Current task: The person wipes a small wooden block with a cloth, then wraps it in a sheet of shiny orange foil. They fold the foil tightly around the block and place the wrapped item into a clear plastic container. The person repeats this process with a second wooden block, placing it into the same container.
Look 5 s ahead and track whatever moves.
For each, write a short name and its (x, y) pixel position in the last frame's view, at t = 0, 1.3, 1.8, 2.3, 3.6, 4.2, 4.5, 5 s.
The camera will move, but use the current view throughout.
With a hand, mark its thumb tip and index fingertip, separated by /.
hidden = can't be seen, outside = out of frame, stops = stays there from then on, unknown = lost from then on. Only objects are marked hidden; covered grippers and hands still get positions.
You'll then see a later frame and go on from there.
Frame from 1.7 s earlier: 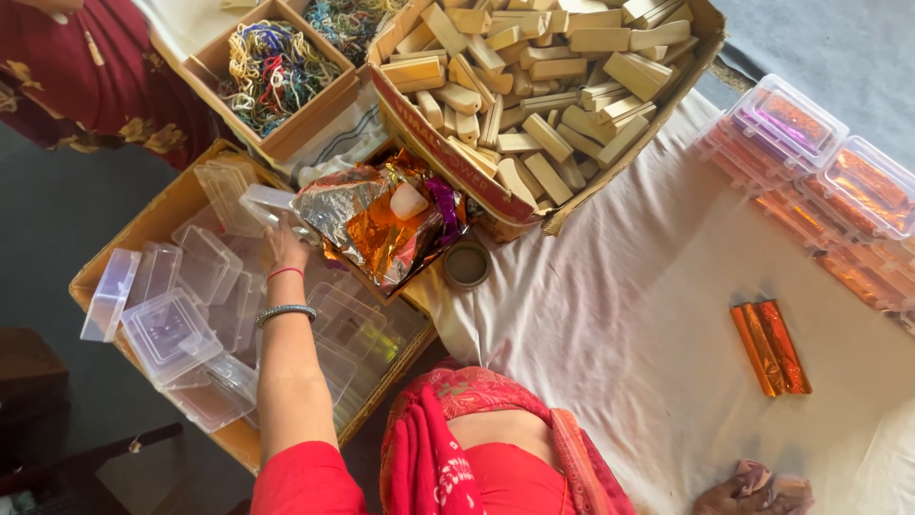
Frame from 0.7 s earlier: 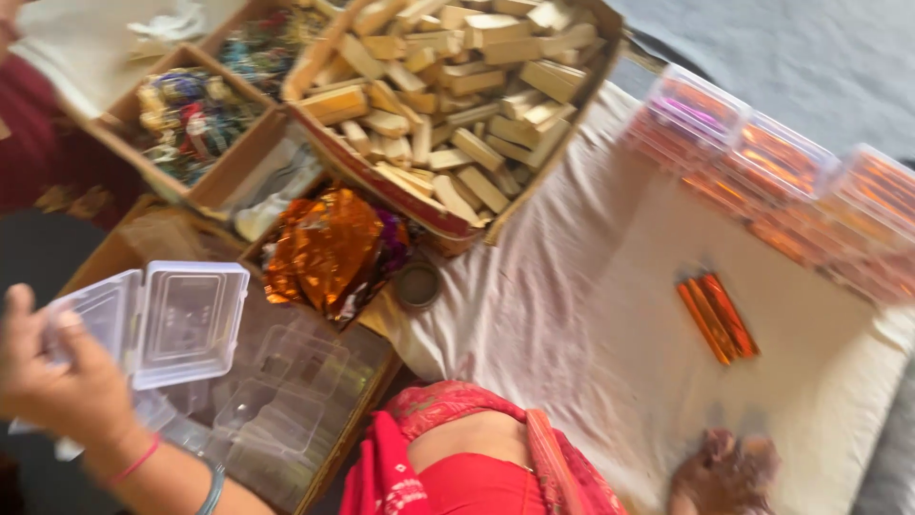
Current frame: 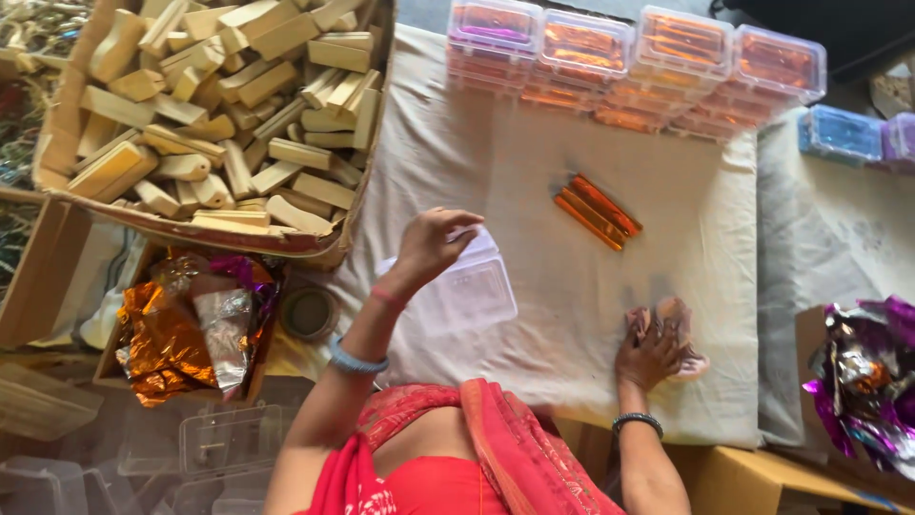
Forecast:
clear plastic hinged container: (460, 286) (503, 267) (513, 270) (527, 278) (526, 285) (528, 282) (526, 284) (517, 283)
pinkish wiping cloth: (672, 336) (651, 315) (544, 263) (498, 273) (513, 298) (623, 328) (614, 317) (556, 271)
left hand: (476, 234)/(478, 220) (481, 302)/(457, 277) (494, 308)/(470, 266) (489, 316)/(477, 268) (489, 314)/(478, 270) (495, 269)/(479, 235) (515, 322)/(508, 288) (496, 309)/(478, 274)
right hand: (636, 323)/(655, 314) (651, 317)/(655, 304) (545, 284)/(536, 268) (486, 289)/(487, 265) (482, 298)/(490, 296) (615, 344)/(628, 323) (603, 338)/(611, 318) (554, 273)/(563, 264)

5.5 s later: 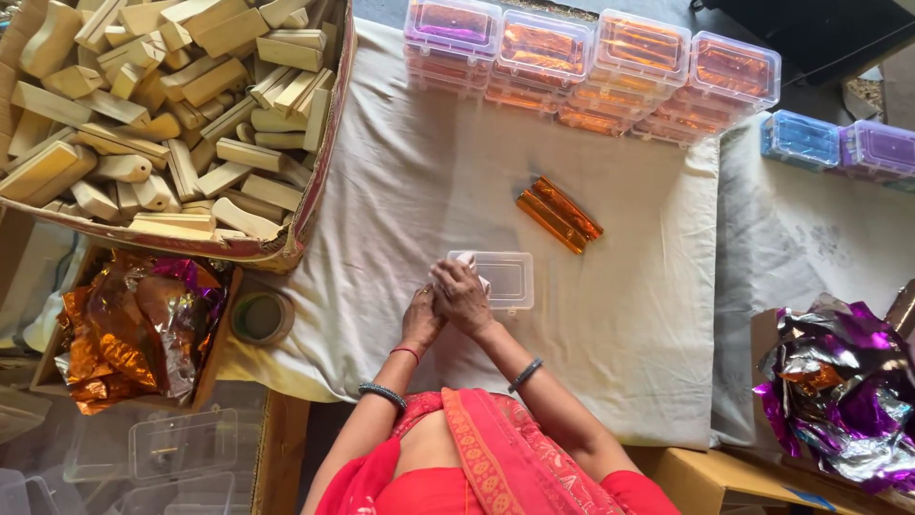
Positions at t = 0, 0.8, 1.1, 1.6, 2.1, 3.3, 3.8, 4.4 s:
pinkish wiping cloth: (466, 267) (471, 272) (512, 295) (475, 266) (525, 280) (517, 266) (535, 306) (479, 277)
left hand: (452, 304)/(442, 281) (457, 308)/(425, 261) (462, 311)/(444, 263) (461, 311)/(443, 268) (465, 306)/(444, 261) (464, 287)/(443, 264) (484, 287)/(467, 263) (462, 303)/(462, 281)
right hand: (438, 289)/(437, 269) (443, 291)/(441, 273) (503, 309)/(499, 295) (451, 279)/(446, 263) (520, 285)/(528, 268) (512, 268)/(517, 248) (537, 302)/(541, 287) (475, 289)/(471, 274)

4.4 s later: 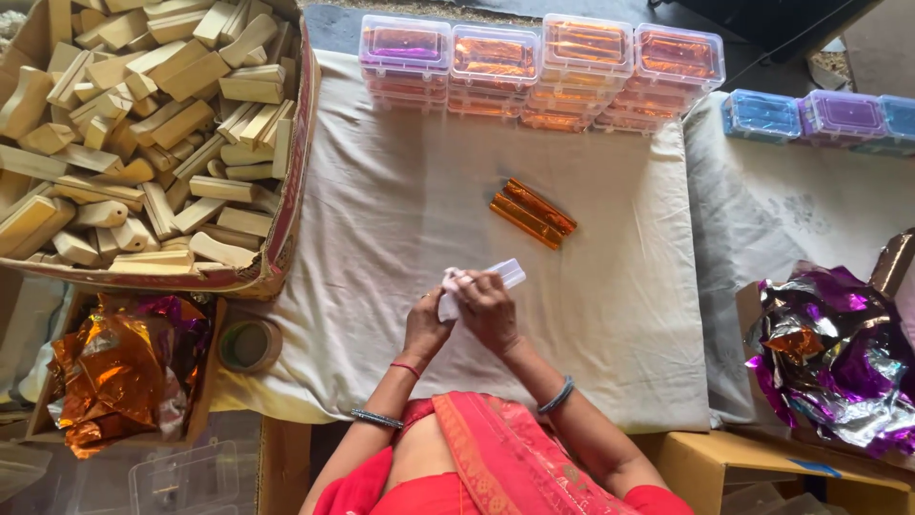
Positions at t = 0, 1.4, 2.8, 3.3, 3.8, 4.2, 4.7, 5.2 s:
clear plastic hinged container: (489, 283) (462, 277) (477, 270) (472, 282) (474, 304) (460, 295) (472, 300) (470, 294)
pinkish wiping cloth: (456, 283) (497, 298) (461, 320) (579, 300) (588, 313) stops
left hand: (451, 311)/(448, 290) (443, 286)/(430, 278) (445, 289)/(461, 290) (432, 293)/(439, 298) (429, 294)/(442, 299) (427, 302)/(401, 279) (446, 330)/(419, 271) (439, 276)/(423, 255)
right hand: (457, 296)/(451, 282) (504, 276)/(505, 271) (457, 336)/(445, 321) (555, 312)/(559, 290) (503, 314)/(508, 269) (494, 313)/(501, 283) (515, 296)/(519, 279) (525, 260)/(526, 269)

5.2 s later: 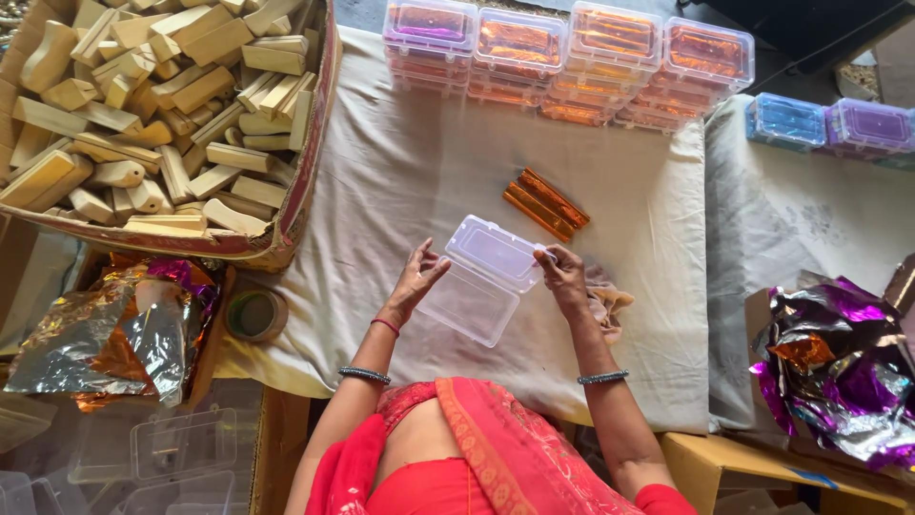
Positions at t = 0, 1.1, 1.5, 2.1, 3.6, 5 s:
clear plastic hinged container: (479, 282) (464, 275) (468, 279) (464, 284) (448, 258) (459, 239)
pinkish wiping cloth: (605, 303) (573, 292) (574, 260) (480, 232) (484, 257) (447, 320)
left hand: (449, 262)/(434, 241) (419, 257)/(433, 260) (421, 254)/(442, 254) (436, 261)/(451, 255) (418, 247)/(421, 230) (423, 238)/(429, 237)
right hand: (536, 252)/(536, 260) (563, 300)/(582, 274) (566, 270)/(575, 262) (475, 246)/(475, 227) (487, 271)/(484, 261) (432, 310)/(428, 305)

